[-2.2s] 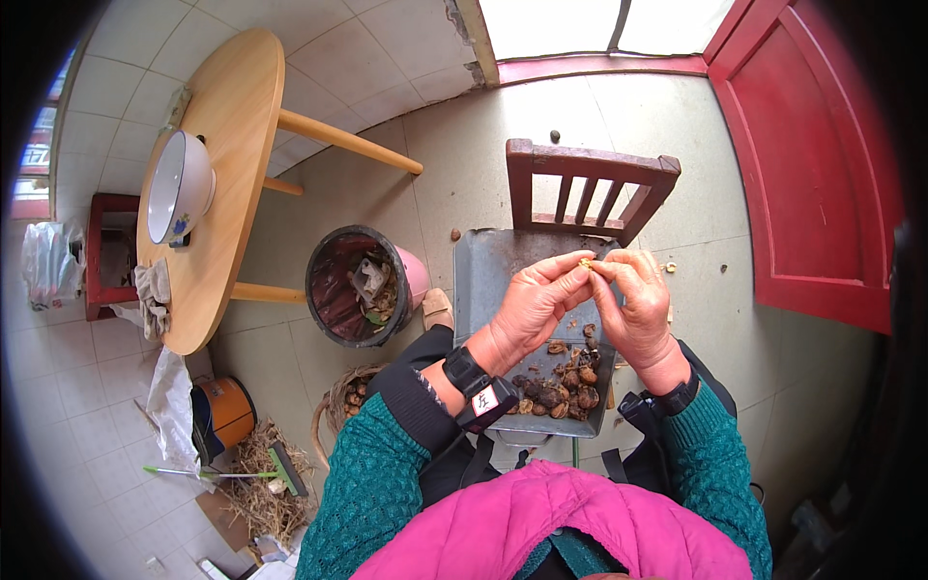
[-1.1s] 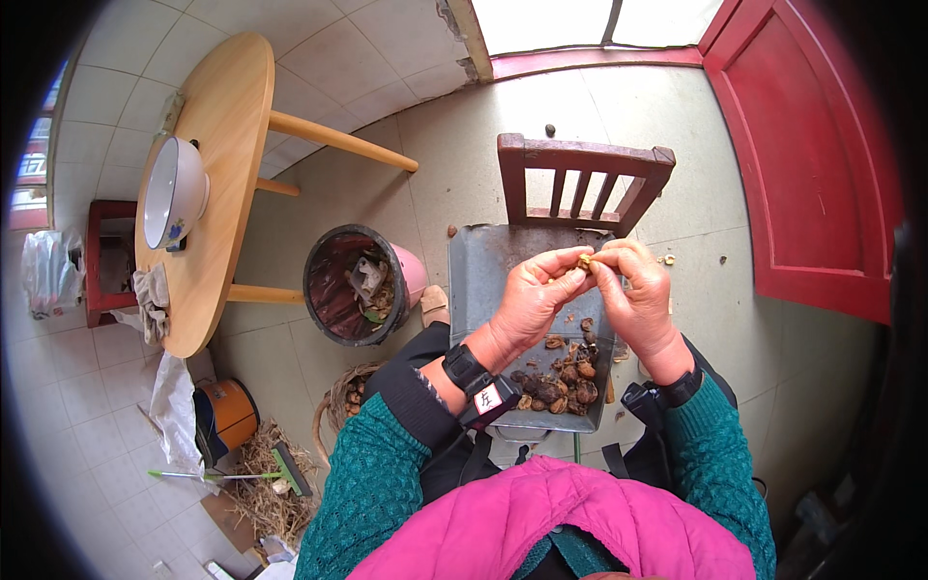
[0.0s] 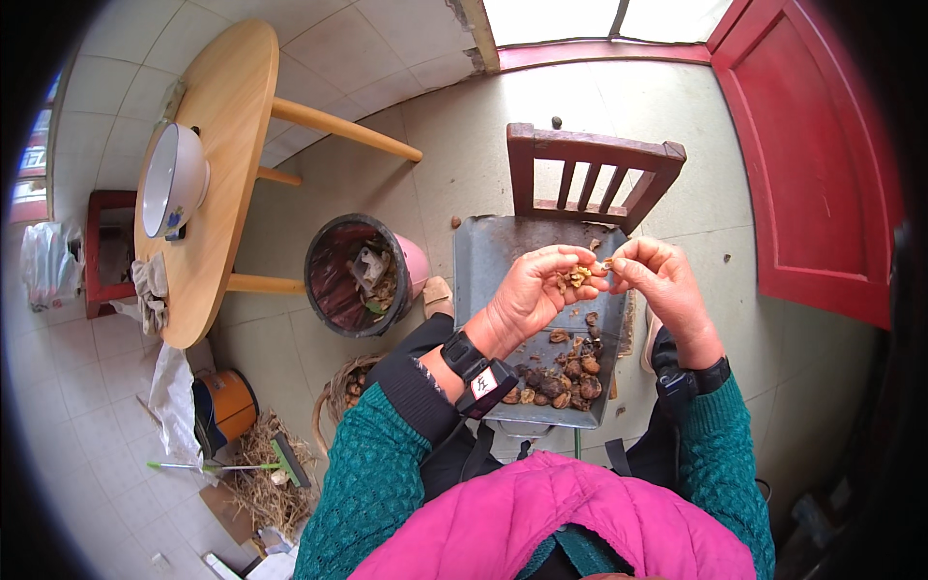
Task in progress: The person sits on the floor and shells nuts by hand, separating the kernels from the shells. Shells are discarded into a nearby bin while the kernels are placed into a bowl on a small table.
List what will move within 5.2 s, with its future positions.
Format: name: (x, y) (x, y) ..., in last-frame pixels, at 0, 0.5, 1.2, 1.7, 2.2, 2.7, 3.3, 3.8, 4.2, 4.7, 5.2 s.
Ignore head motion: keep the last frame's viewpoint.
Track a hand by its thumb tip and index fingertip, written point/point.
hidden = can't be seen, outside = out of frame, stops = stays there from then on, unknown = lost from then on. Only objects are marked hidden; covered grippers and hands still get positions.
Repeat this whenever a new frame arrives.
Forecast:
pale walnut kernel pieces: (577, 275) (567, 265) (195, 269) (174, 174) hidden hidden hidden hidden hidden hidden hidden
light brown walnut half: (558, 336) (558, 336) (558, 336) (558, 336) (558, 336) (562, 305) (561, 316) stops
dark cracked walnut: hidden hidden hidden hidden hidden hidden (545, 379) (580, 275) (580, 265) (576, 281) (580, 280)
left hand: (570, 252)/(591, 256) (549, 234)/(587, 236) (172, 265)/(182, 254) (105, 172)/(144, 157) (482, 238)/(496, 231) (550, 268)/(550, 262) (552, 251)/(556, 252) (570, 263)/(584, 266) (566, 255)/(581, 248) (575, 263)/(591, 269) (575, 267)/(591, 280)
right hand: (617, 260)/(613, 265) (645, 251)/(640, 255) (663, 294)/(664, 289) (645, 303)/(647, 301) (572, 327)/(569, 322) (569, 305)/(570, 296) (553, 391)/(556, 369) (576, 293)/(586, 261) (589, 273)/(588, 250) stops

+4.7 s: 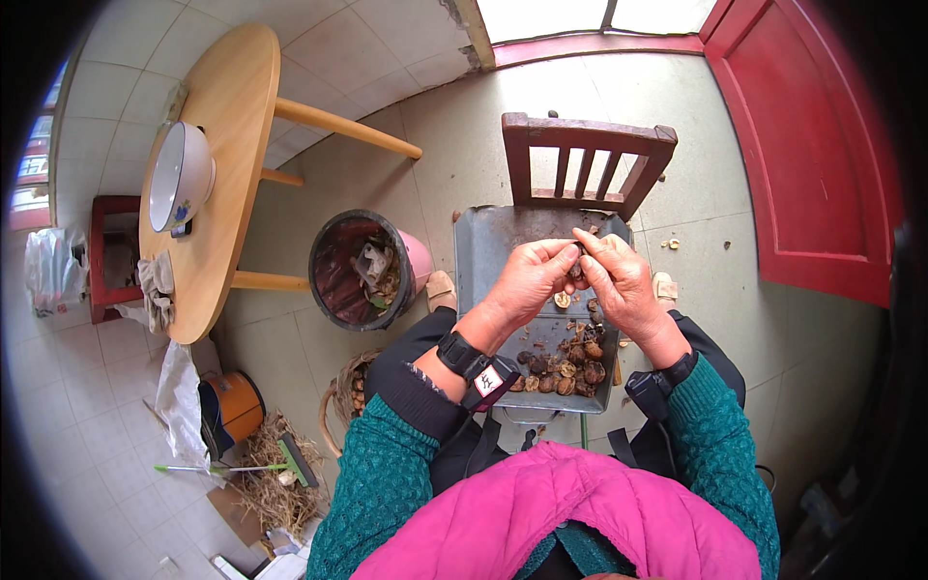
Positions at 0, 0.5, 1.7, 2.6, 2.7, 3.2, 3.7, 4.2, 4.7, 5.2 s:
dark cracked walnut: (576, 265) (580, 264) (663, 221) (596, 279) (596, 280) (599, 277) (612, 257) (574, 263) (584, 259) (590, 261)
left hand: (573, 247)/(590, 253) (574, 251)/(590, 263) (627, 283)/(652, 295) (600, 261)/(610, 267) (599, 261)/(610, 269) (594, 265)/(608, 280) (569, 244)/(598, 261) (563, 234)/(590, 233) (570, 236)/(599, 234) (587, 257)/(600, 238)
right hand: (585, 262)/(578, 235) (591, 260)/(581, 238) (677, 218)/(659, 204) (606, 271)/(598, 253) (606, 271)/(598, 254) (611, 262)/(602, 252) (626, 240)/(603, 243) (585, 279)/(589, 263) (592, 276)/(594, 260) (596, 273)/(597, 261)

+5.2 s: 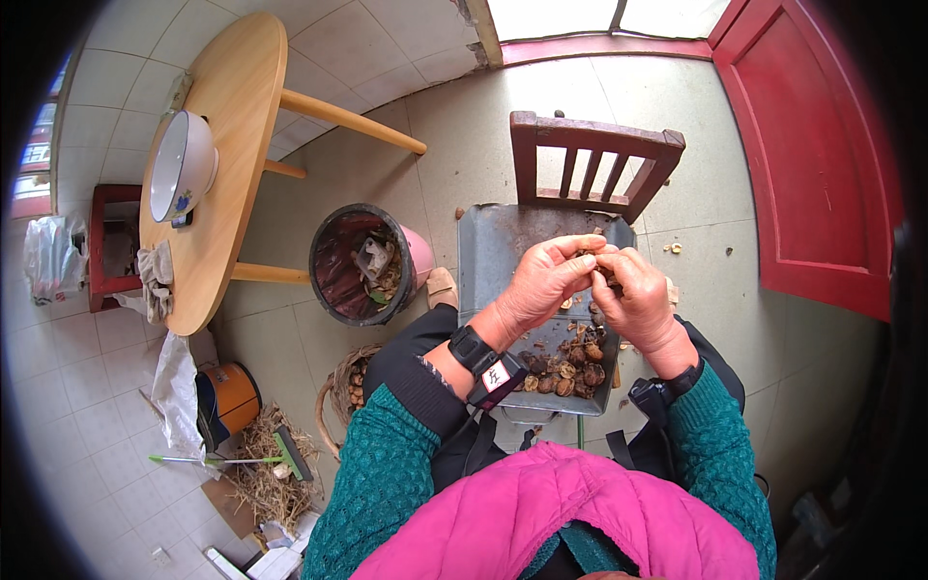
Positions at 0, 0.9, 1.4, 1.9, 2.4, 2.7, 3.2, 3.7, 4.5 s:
dark cracked walnut: (593, 262) (597, 268) (600, 266) (600, 272) (605, 274) (606, 271) (612, 273) (593, 294) hidden
left hand: (590, 259)/(603, 240) (595, 276)/(610, 251) (593, 271)/(606, 253) (593, 275)/(609, 261) (590, 276)/(608, 264) (590, 271)/(606, 260) (587, 270)/(605, 254) (555, 221)/(610, 239) (557, 226)/(607, 237)
right hand: (599, 275)/(600, 263) (603, 278)/(606, 270) (604, 275)/(605, 263) (603, 281)/(604, 270) (605, 284)/(605, 270) (602, 282)/(604, 270) (611, 280)/(608, 271) (574, 295)/(572, 267) (606, 265)/(604, 255)

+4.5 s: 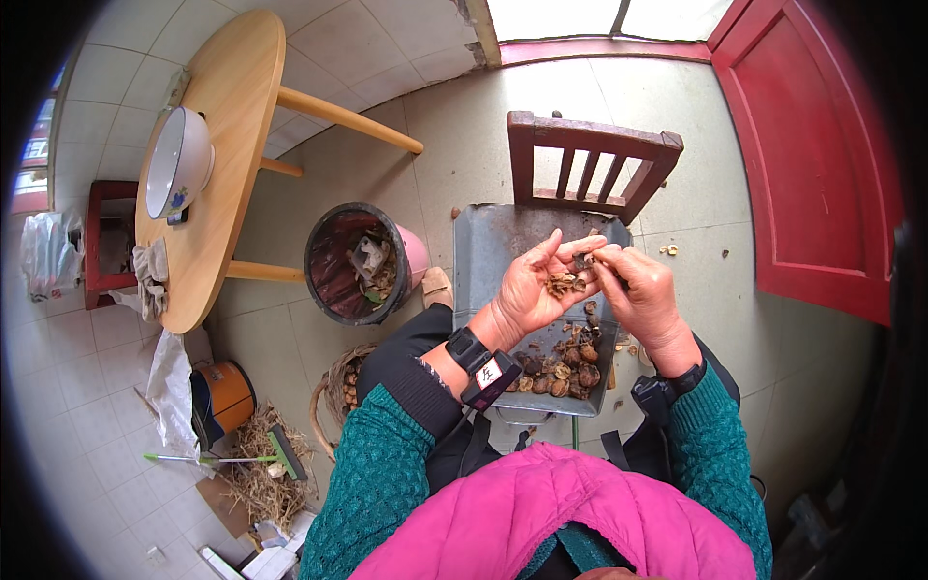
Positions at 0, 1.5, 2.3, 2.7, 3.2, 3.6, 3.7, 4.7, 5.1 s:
dark cracked walnut: hidden (595, 305) (578, 310) (599, 302) (375, 209) (176, 148) (192, 143) (673, 281) (605, 260)
brown walnut kernel chunk: (563, 284) (561, 280) (561, 291) (572, 281) (407, 163) (153, 197) (153, 197) hidden hidden
dark walnut shell fragments: (583, 264) (585, 249) (583, 259) (576, 255) (542, 249) (542, 256) (539, 255) hidden hidden
left hand: (553, 226)/(603, 238) (525, 208)/(604, 223) (527, 213)/(606, 229) (509, 213)/(601, 222) (464, 211)/(569, 209) (472, 208)/(560, 218) (471, 210)/(563, 218) (621, 442)/(629, 431) (588, 255)/(609, 265)
right hand: (602, 267)/(601, 256) (574, 294)/(575, 270) (562, 302)/(564, 281) (568, 293)/(568, 287) (433, 139)/(432, 175) (145, 148)/(174, 143) (152, 145)/(183, 139) (701, 249)/(660, 252) (616, 262)/(604, 238)

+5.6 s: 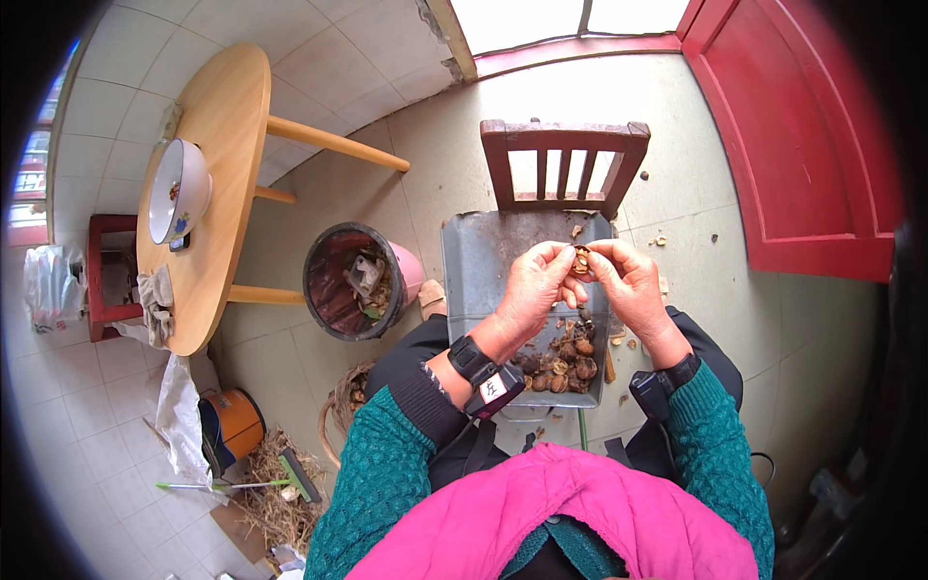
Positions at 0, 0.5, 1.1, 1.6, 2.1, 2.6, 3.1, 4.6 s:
dark cracked walnut: (580, 262) (573, 265) (571, 275) (578, 263) (625, 392) hidden hidden hidden
left hand: (568, 247)/(580, 257) (563, 239)/(574, 259) (568, 245)/(571, 264) (561, 241)/(574, 256) (625, 378)/(629, 369) (563, 326)/(563, 309) (561, 357)/(564, 341) (572, 274)/(578, 261)
right hand: (594, 258)/(587, 253) (580, 279)/(582, 256) (581, 277)/(583, 264) (612, 257)/(603, 264) (629, 237)/(621, 260) (613, 244)/(607, 267) (606, 248)/(601, 272) (586, 279)/(582, 255)

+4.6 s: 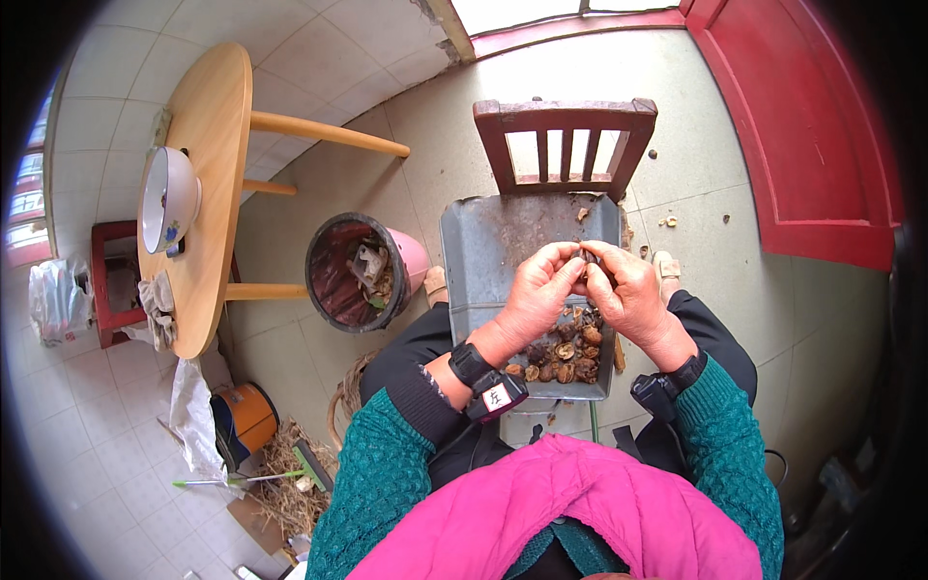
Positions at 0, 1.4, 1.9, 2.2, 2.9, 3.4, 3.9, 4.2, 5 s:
dark cracked walnut: (586, 261) (591, 251) (586, 259) (574, 257) (571, 266) (571, 263) (573, 267) (567, 254) (569, 270)
left hand: (578, 261)/(584, 247) (561, 254)/(571, 266) (563, 256)/(565, 261) (569, 241)/(576, 249) (559, 234)/(576, 258) (560, 238)/(577, 258) (558, 238)/(576, 258) (552, 230)/(570, 256) (560, 239)/(573, 266)
right hand: (592, 267)/(588, 241) (603, 254)/(592, 244) (594, 260)/(586, 250) (583, 259)/(581, 251) (575, 265)/(573, 251) (575, 268)/(573, 255) (573, 275)/(572, 252) (589, 263)/(576, 238) (567, 282)/(578, 282)

